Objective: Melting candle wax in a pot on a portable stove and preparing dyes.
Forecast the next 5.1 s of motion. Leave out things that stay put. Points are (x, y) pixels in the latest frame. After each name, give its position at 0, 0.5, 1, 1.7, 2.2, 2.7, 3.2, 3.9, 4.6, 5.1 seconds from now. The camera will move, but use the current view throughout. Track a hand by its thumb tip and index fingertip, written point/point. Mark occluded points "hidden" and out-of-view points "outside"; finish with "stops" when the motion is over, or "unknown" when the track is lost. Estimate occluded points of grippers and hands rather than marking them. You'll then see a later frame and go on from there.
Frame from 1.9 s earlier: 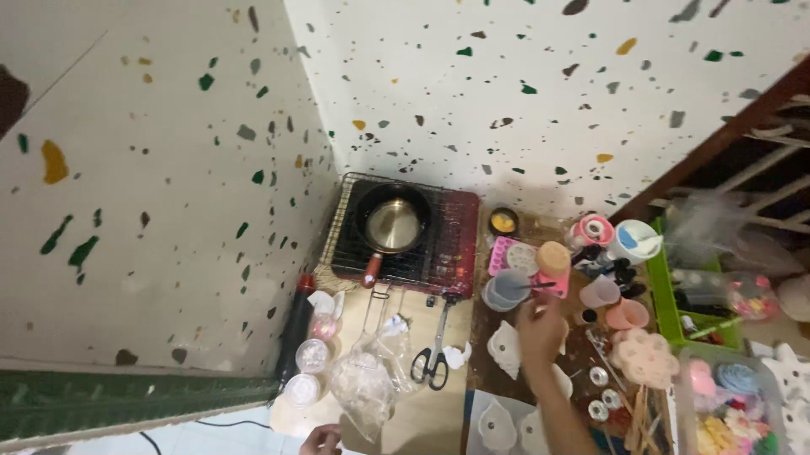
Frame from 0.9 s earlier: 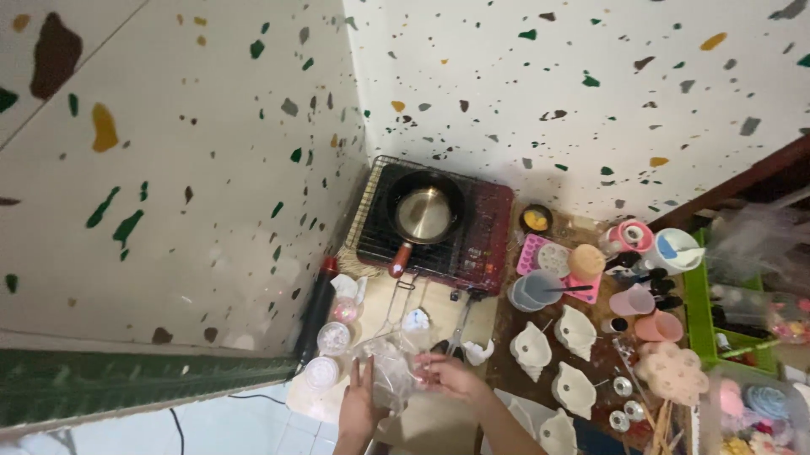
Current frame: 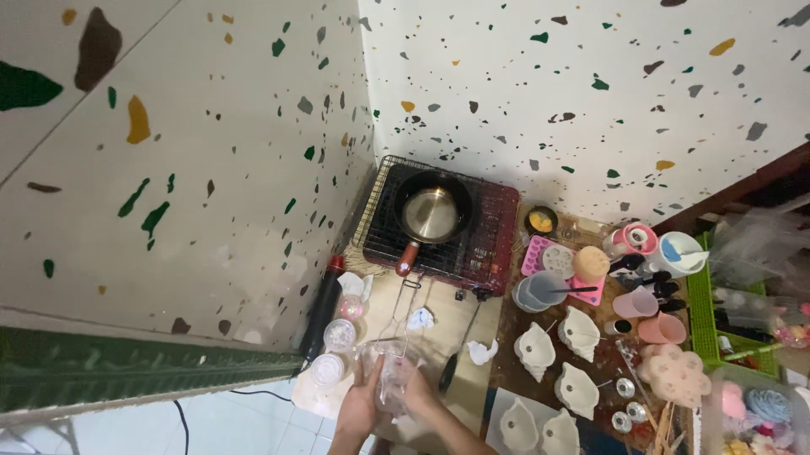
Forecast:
clear plastic bag: (390, 375) (399, 376) (399, 372) (392, 373) (400, 378) (415, 368) (416, 375) (423, 408) stops
translucent gel wax chunk: (394, 382) (399, 378) (398, 372) (393, 379) (396, 375) (384, 362) (435, 342) (407, 318) (447, 303) (451, 292)
black-handled scissors: (453, 358) (453, 358) (453, 358) (453, 358) (453, 358) (453, 358) (453, 358) (459, 341) (473, 355) (489, 371)
left hand: (387, 414)/(379, 352) (389, 414)/(378, 354) (388, 420)/(378, 354) (386, 410)/(362, 350) (383, 412)/(364, 360) (381, 411)/(350, 354) (428, 326)/(438, 311) (397, 321)/(399, 298) (434, 297)/(444, 282) (439, 287)/(446, 280)
right hand: (398, 367)/(392, 360) (415, 378)/(415, 367) (385, 386)/(401, 357) (387, 369)/(390, 359) (414, 373)/(413, 358) (468, 341)/(460, 335) (469, 325)/(466, 288) (447, 367)/(462, 370) unknown

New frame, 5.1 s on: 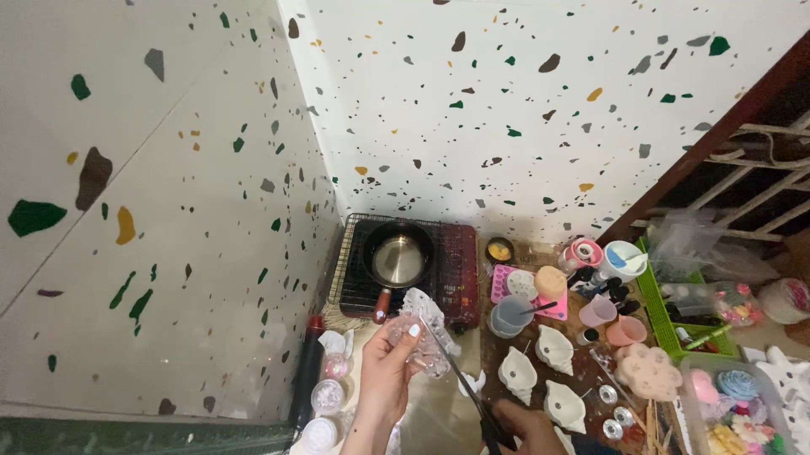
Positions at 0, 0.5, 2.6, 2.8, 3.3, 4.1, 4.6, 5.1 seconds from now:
translucent gel wax chunk: (427, 332) (417, 314) (431, 294) (447, 294) (453, 298) (403, 269) (399, 271) (381, 254)
black-handled scissors: (478, 404) (485, 397) hidden (489, 378) (489, 385) (504, 371) (442, 251) (439, 295)
left hand: (413, 329)/(418, 321) (396, 309)/(402, 296) (419, 265)/(428, 251) (432, 267)/(442, 258) (441, 274)/(447, 261) (381, 244)/(385, 246) (390, 261)/(386, 254) (376, 247)/(378, 240)
right hand: (486, 436)/(492, 422) (512, 447)/(511, 427) unknown

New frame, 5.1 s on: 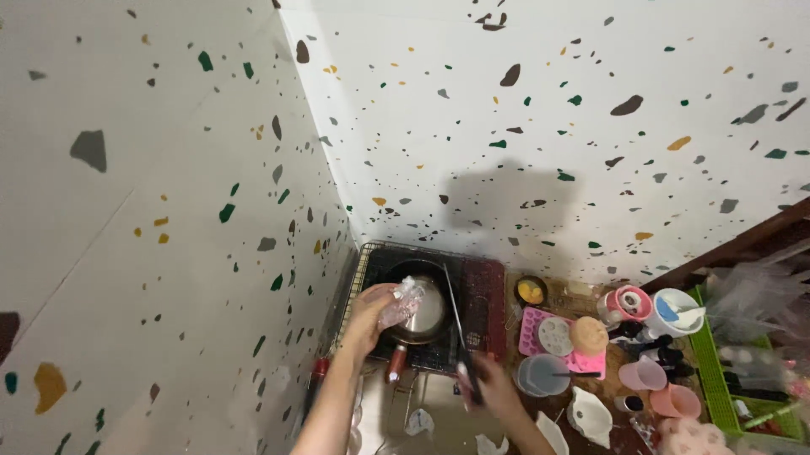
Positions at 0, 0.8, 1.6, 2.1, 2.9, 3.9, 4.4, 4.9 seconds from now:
translucent gel wax chunk: (400, 305) (403, 316) (401, 316) (394, 303) (397, 321) (395, 311) (398, 324) (396, 330)
black-handled scissors: (463, 350) (450, 372) (436, 371) (443, 379) (432, 373) stops
left hand: (395, 296)/(398, 286) (402, 301)/(405, 296) (403, 305)/(401, 300) (396, 288)/(396, 289) (401, 309)/(401, 307) (398, 306)/(399, 298) (393, 316)/(397, 312) (396, 317)/(395, 313)
right hand: (460, 369)/(460, 366) (449, 390)/(448, 402) (432, 384)/(432, 399) (439, 392)/(436, 410) (428, 378)/(428, 405) (425, 388)/(422, 403) (418, 383)/(423, 407) (426, 389)/(429, 415)

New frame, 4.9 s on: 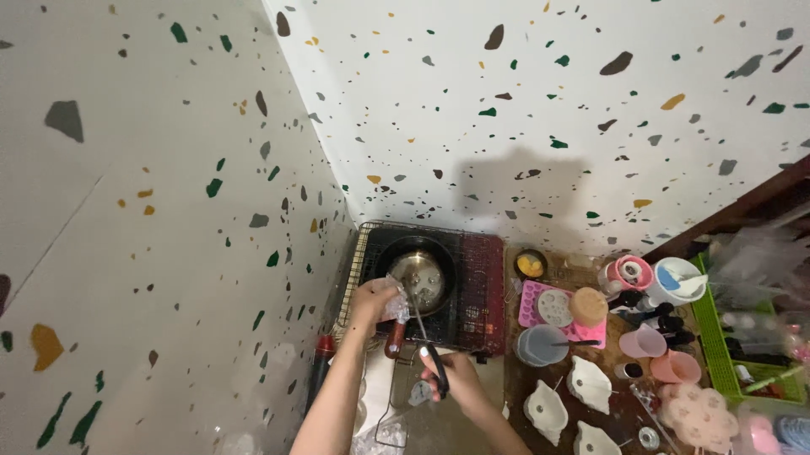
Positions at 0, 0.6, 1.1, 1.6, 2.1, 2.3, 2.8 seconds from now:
translucent gel wax chunk: (394, 301) (399, 293) (401, 298) (389, 289) stops
right hand: (424, 355)/(427, 379) (424, 353)/(430, 364) (419, 353)/(431, 377) (423, 347)/(430, 370) (417, 352)/(428, 355) (414, 353)/(428, 362) (419, 351)/(431, 365)

